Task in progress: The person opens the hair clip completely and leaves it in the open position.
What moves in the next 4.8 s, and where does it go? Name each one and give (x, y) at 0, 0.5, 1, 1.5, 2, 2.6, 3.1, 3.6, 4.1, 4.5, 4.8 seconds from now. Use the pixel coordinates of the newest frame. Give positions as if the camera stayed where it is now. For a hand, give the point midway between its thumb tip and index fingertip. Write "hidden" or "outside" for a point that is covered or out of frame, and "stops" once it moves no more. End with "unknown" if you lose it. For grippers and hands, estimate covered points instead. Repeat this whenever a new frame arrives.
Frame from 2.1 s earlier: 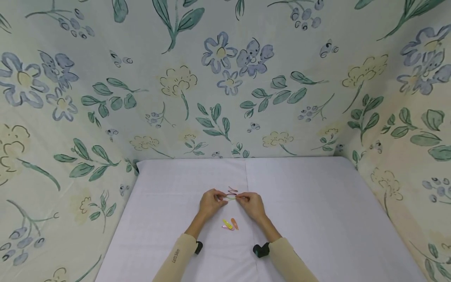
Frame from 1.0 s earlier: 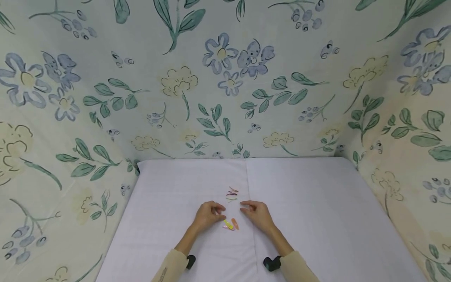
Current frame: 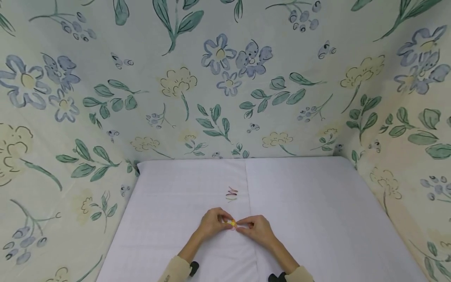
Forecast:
orange hair clip: (235, 225) (235, 224) (235, 225) (236, 224) (234, 222) (234, 219) (234, 215) (233, 212) (233, 209) (233, 208) (233, 205)
left hand: (236, 225) (235, 224) (235, 225) (234, 224) (234, 223) (233, 222) (234, 217) (232, 212) (232, 210) (232, 208) (233, 205)
right hand: (240, 227) (241, 226) (241, 226) (242, 224) (241, 224) (240, 221) (240, 216) (239, 212) (240, 209) (240, 208) (240, 206)

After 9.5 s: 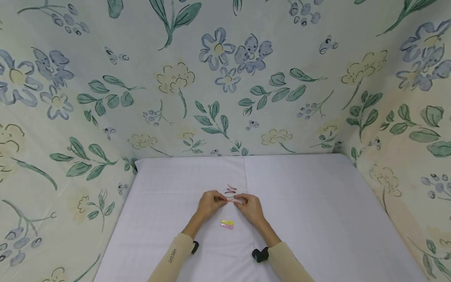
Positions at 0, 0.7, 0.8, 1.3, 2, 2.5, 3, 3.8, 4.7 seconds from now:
left hand: (230, 202) (229, 204) (228, 206) (223, 211) (226, 217) (227, 221) stops
right hand: (238, 201) (238, 202) (238, 201) (238, 203) (241, 209) (239, 218) (238, 221) stops

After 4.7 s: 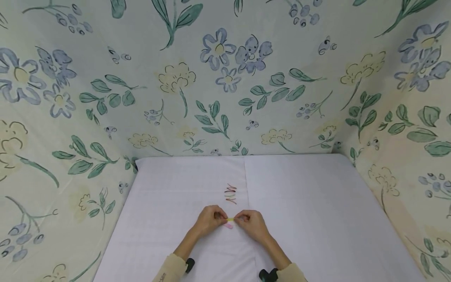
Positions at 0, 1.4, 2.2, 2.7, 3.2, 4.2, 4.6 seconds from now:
yellow hair clip: (230, 219) (230, 211) (231, 208) stops
left hand: (230, 221) (229, 211) (230, 208) stops
right hand: (238, 221) (236, 212) (238, 209) stops

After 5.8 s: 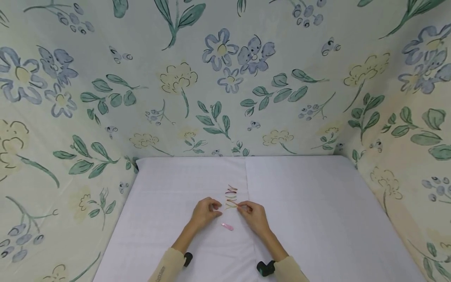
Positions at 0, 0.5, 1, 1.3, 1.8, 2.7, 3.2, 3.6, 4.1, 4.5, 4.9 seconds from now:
pink hair clip: (228, 226) (228, 226) (228, 226) (228, 227) (228, 228) (229, 228) (228, 226) (228, 222) (228, 218) stops
left hand: (224, 211) (224, 220) (226, 224) (226, 225) (226, 225) (227, 226) (227, 226) (227, 222) (227, 219) stops
right hand: (241, 208) (241, 217) (239, 225) (237, 227) (238, 227) (237, 229) (236, 228) (236, 225) (235, 220) stops

